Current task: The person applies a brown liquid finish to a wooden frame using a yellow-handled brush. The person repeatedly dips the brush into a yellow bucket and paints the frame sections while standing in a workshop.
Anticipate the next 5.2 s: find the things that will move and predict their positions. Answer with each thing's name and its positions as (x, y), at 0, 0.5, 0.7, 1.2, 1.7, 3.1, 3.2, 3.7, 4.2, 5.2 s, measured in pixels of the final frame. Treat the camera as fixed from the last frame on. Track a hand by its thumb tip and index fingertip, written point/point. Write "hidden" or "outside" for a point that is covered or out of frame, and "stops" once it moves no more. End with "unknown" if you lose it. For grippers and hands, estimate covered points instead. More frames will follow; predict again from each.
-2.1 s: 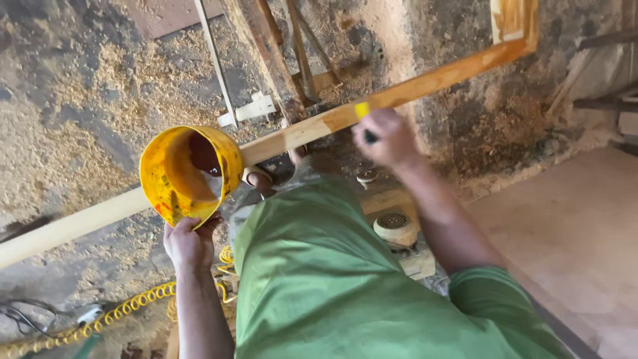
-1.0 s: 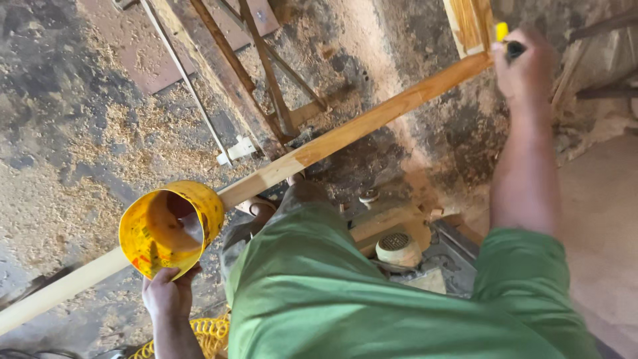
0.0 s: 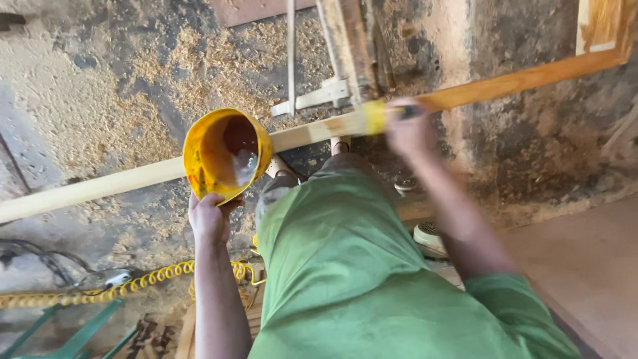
yellow plastic bucket: (226, 156) (177, 172) (158, 180) (141, 194) (149, 202) (66, 230) (68, 225) (97, 210) (106, 202) (164, 103)
yellow-handled paintbrush: (377, 117) (275, 141) (285, 142) (268, 138) (436, 108) (217, 161) (271, 154) (36, 252) (98, 198) (350, 84)
left hand: (220, 196)/(211, 173) (167, 214)/(162, 189) (151, 222)/(146, 198) (146, 236)/(138, 216) (152, 243)/(144, 226) (66, 268)/(57, 247) (68, 267)/(57, 243) (82, 249)/(61, 216) (85, 234)/(60, 199) (143, 150)/(129, 112)
right hand: (392, 109)/(392, 110) (279, 146)/(285, 145) (296, 137)/(299, 138) (277, 142)/(277, 140) (444, 98)/(445, 105) (224, 153)/(225, 151) (276, 149)/(277, 151) (38, 251)/(48, 244) (91, 185)/(103, 189) (351, 59)/(357, 61)

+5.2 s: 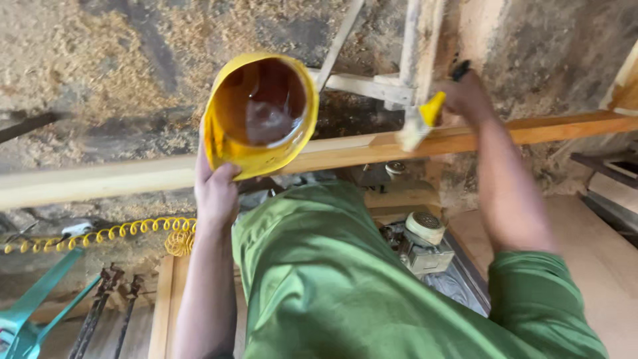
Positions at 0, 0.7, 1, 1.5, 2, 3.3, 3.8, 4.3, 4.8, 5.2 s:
yellow plastic bucket: (261, 116) (269, 113) (270, 115) (243, 136) (194, 150) (122, 173) (166, 162) (255, 196) (310, 223) (306, 221)
yellow-handled paintbrush: (432, 109) (479, 107) (509, 105) (304, 111) (381, 111) (358, 135) (282, 185) (451, 193) (376, 288) (353, 263)
left hand: (237, 170)/(217, 119) (256, 162)/(244, 123) (255, 165)/(244, 127) (235, 188)/(225, 158) (189, 205)/(176, 174) (118, 226)/(106, 194) (146, 213)/(140, 177) (240, 235)/(238, 209) (290, 257)/(282, 226) (276, 249)/(259, 215)
right hand: (440, 85)/(446, 89) (485, 84)/(505, 84) (509, 87)/(512, 90) (315, 88)/(315, 93) (378, 84)/(382, 85) (372, 114)/(381, 116) (297, 185)/(298, 185) (470, 212)/(469, 206) (385, 292)/(390, 282) (359, 266)/(366, 261)

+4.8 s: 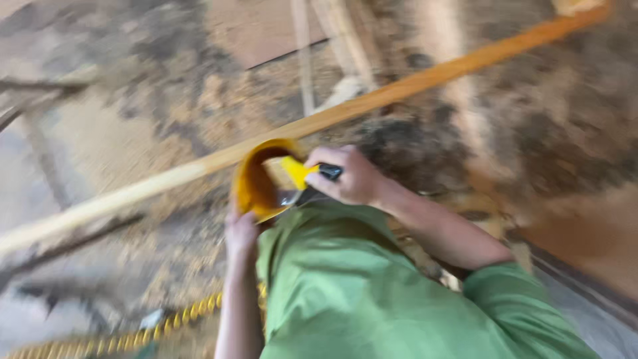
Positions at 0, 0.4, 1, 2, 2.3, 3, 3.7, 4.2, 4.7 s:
yellow plastic bucket: (271, 179) (275, 186) (301, 186) (431, 101) (404, 92) (385, 101) (384, 116) (382, 133) (352, 153)
yellow-handled paintbrush: (298, 173) (293, 178) (339, 205) (578, 94) (569, 63) (528, 81) (497, 101) (450, 117) (409, 128)
left hand: (258, 213)/(247, 187) (252, 219)/(233, 191) (266, 204)/(262, 170) (404, 123)/(409, 105) (387, 118)/(386, 103) (369, 129)/(369, 113) (370, 142)/(370, 126) (364, 161)/(368, 151) (340, 183)/(340, 169)
right hand: (311, 176)/(312, 164) (299, 179)/(305, 173) (361, 228)/(367, 218) (566, 112)/(577, 108) (561, 80)/(568, 72) (526, 97)/(535, 86) (494, 118)/(499, 112) (452, 134)/(453, 126) (415, 149)/(417, 138)

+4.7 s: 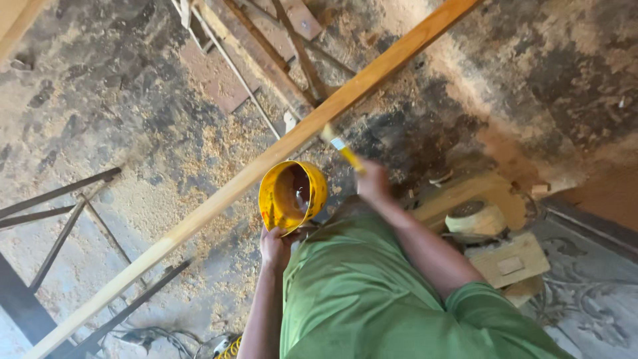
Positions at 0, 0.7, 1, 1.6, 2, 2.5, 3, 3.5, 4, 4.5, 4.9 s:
yellow plastic bucket: (292, 196) (262, 231) (252, 246) (250, 248) (242, 249) (211, 274) (211, 276) (218, 265) (214, 277) (226, 283) (230, 275)
yellow-handled paintbrush: (347, 154) (380, 145) (301, 185) (296, 194) (285, 193) (305, 188) (282, 199) (252, 219) (230, 280) (214, 308) (234, 297)
left hand: (284, 229)/(284, 214) (250, 259)/(252, 244) (240, 275)/(241, 257) (244, 278)/(243, 264) (238, 280)/(237, 265) (205, 303)/(204, 286) (205, 304)/(203, 286) (212, 294)/(211, 279) (207, 299)/(201, 279) (214, 298)/(196, 278) (215, 297)/(207, 275)
right hand: (359, 172)/(358, 161) (375, 161)/(377, 153) (306, 198)/(305, 191) (304, 211)/(304, 197) (290, 209)/(291, 202) (305, 201)/(305, 197) (289, 215)/(288, 205) (263, 232)/(263, 224) (246, 292)/(243, 278) (221, 315)/(227, 305) (248, 313)/(248, 298)

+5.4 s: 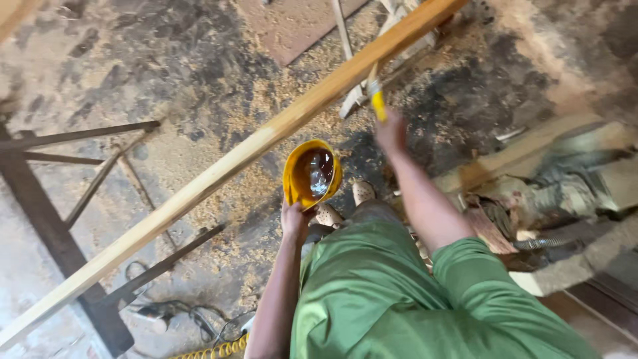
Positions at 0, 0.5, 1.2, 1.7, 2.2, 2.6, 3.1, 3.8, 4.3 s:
yellow plastic bucket: (312, 175) (288, 195) (299, 195) (276, 219) (255, 243) (238, 257) (257, 236) (263, 223) (247, 243)
yellow-handled paintbrush: (378, 101) (404, 83) (412, 87) (286, 162) (288, 157) (314, 151) (247, 248) (277, 208) (245, 194)
left hand: (302, 204)/(295, 186) (284, 228)/(277, 212) (294, 225)/(288, 208) (274, 249)/(269, 235) (257, 273)/(246, 256) (239, 287)/(224, 267) (248, 265)/(231, 246) (254, 252)/(241, 232) (248, 274)/(238, 259)
right hand: (377, 119)/(378, 114) (406, 100)/(408, 88) (410, 100)/(410, 87) (307, 175)/(299, 163) (293, 174)/(291, 173) (315, 166)/(313, 162) (257, 254)/(260, 246) (290, 218)/(289, 203) (257, 204)/(252, 192)

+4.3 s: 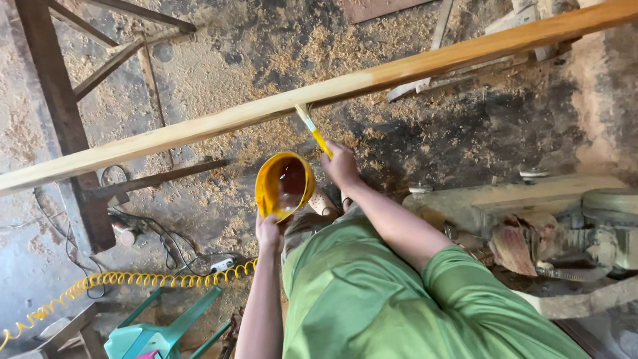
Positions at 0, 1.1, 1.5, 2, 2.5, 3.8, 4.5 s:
yellow plastic bucket: (285, 186) (247, 205) (223, 220) (207, 227) (204, 227) (241, 177) (232, 176)
yellow-handled paintbrush: (317, 136) (358, 128) (246, 149) (317, 143) (225, 150) (278, 103) (279, 93)
left hand: (277, 217)/(270, 199) (243, 236)/(230, 217) (217, 251)/(206, 230) (201, 257)/(190, 238) (198, 257)/(189, 238) (232, 209)/(226, 190) (224, 210)/(218, 192)
right hand: (324, 150)/(325, 136) (355, 142)/(358, 135) (249, 166)/(247, 161) (307, 156)/(305, 146) (228, 165)/(228, 155) (272, 98)/(278, 103) (282, 89)/(284, 92)

